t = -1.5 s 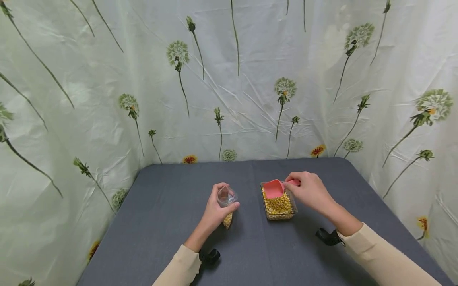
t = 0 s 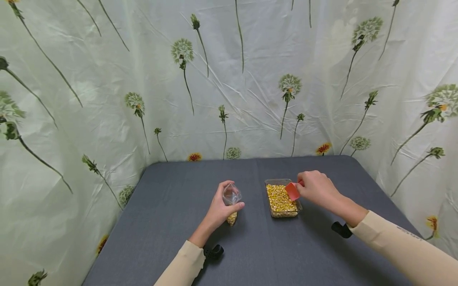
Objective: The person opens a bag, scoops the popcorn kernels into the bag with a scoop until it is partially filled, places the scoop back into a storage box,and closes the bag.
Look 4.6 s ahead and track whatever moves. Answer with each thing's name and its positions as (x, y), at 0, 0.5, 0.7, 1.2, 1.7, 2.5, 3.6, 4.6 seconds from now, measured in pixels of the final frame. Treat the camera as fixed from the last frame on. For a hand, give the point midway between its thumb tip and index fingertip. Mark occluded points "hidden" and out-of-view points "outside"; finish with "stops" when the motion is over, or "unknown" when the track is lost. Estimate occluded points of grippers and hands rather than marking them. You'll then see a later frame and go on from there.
pink plastic scoop: (293, 191) (291, 193) (290, 194) (290, 196) (291, 196) (294, 195) (298, 191) (288, 182)
right hand: (298, 188) (298, 190) (298, 192) (297, 194) (299, 194) (305, 197) (310, 194) (301, 184)

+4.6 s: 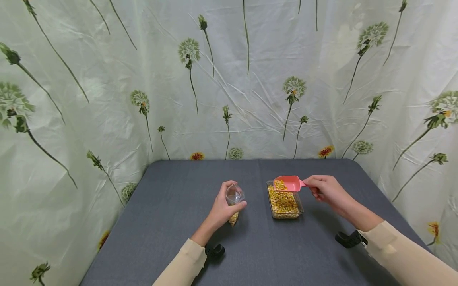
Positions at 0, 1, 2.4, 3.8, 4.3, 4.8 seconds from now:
pink plastic scoop: (291, 184) (264, 179) (244, 189) (282, 188) (295, 194) (298, 199)
right hand: (304, 186) (276, 180) (250, 189) (289, 188) (301, 191) (304, 195)

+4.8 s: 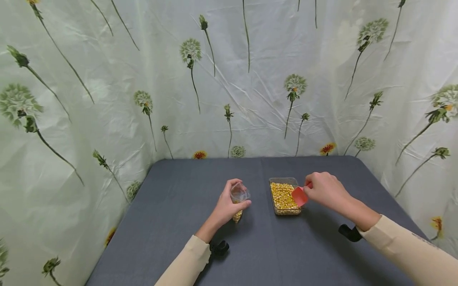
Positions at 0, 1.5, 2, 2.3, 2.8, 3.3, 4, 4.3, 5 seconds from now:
pink plastic scoop: (300, 195) (297, 198) (299, 194) (301, 192) (301, 192) (298, 189) (287, 180) (278, 178) (260, 183)
right hand: (305, 191) (307, 198) (309, 196) (313, 194) (313, 194) (310, 190) (298, 181) (289, 178) (271, 183)

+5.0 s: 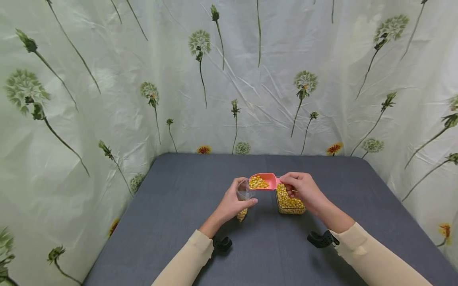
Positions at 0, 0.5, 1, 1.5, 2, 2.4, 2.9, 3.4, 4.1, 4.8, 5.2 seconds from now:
pink plastic scoop: (266, 181) (259, 186) (256, 187) (255, 188) (255, 187) (255, 187) (255, 188) (257, 187) (265, 182) (283, 181) (293, 185)
right hand: (278, 182) (270, 185) (266, 186) (265, 185) (265, 184) (264, 185) (263, 185) (265, 185) (276, 180) (292, 180) (301, 183)

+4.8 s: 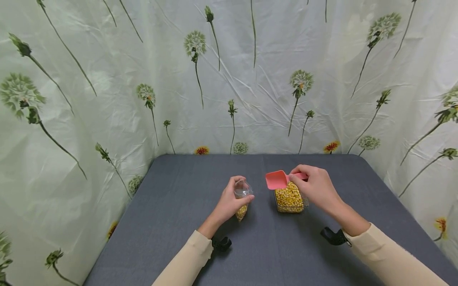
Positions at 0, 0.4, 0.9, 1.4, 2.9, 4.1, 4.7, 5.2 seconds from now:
pink plastic scoop: (280, 180) (290, 183) (300, 188) (301, 189) (296, 196) (301, 189) (299, 185) (295, 184)
right hand: (289, 178) (298, 181) (305, 185) (306, 185) (304, 197) (311, 191) (311, 187) (307, 185)

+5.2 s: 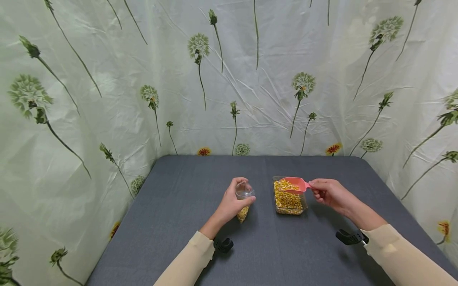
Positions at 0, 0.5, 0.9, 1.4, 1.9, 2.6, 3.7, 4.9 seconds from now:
pink plastic scoop: (297, 185) (290, 182) (282, 180) (273, 180) (264, 184) (254, 189) (253, 190) (260, 187)
right hand: (309, 186) (303, 183) (294, 181) (284, 181) (274, 183) (264, 187) (262, 187) (269, 184)

